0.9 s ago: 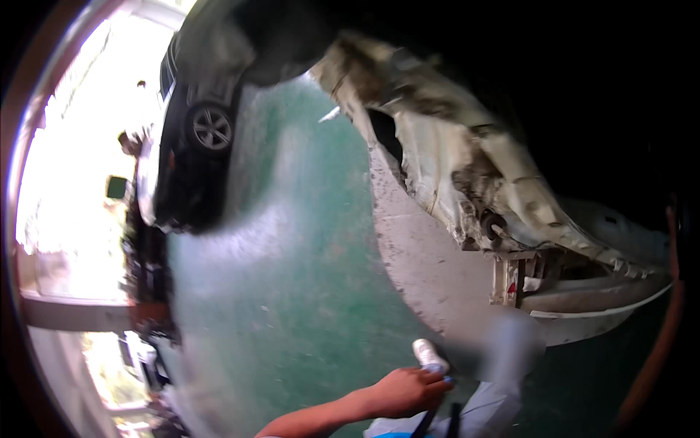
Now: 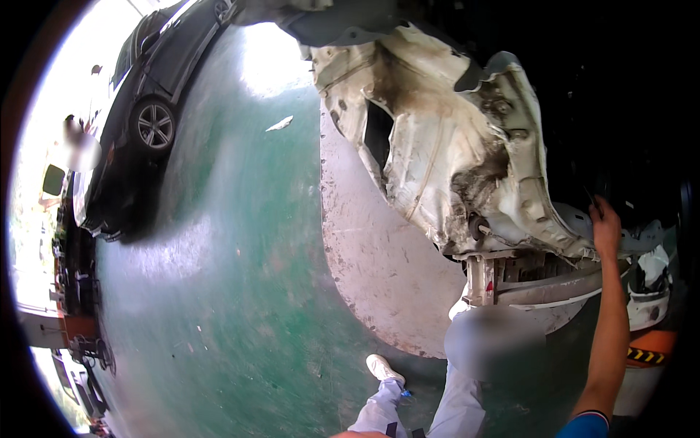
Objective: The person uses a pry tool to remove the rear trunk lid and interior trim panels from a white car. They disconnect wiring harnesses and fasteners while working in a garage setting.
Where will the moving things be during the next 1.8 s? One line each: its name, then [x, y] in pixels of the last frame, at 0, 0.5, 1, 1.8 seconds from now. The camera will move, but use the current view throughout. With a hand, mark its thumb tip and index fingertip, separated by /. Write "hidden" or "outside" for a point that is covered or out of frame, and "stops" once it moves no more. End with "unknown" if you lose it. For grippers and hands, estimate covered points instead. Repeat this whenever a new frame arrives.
cigarette: hidden hidden [343, 350] [360, 363]
left hand: outside outside [351, 360]/[350, 352] [362, 373]/[363, 370]

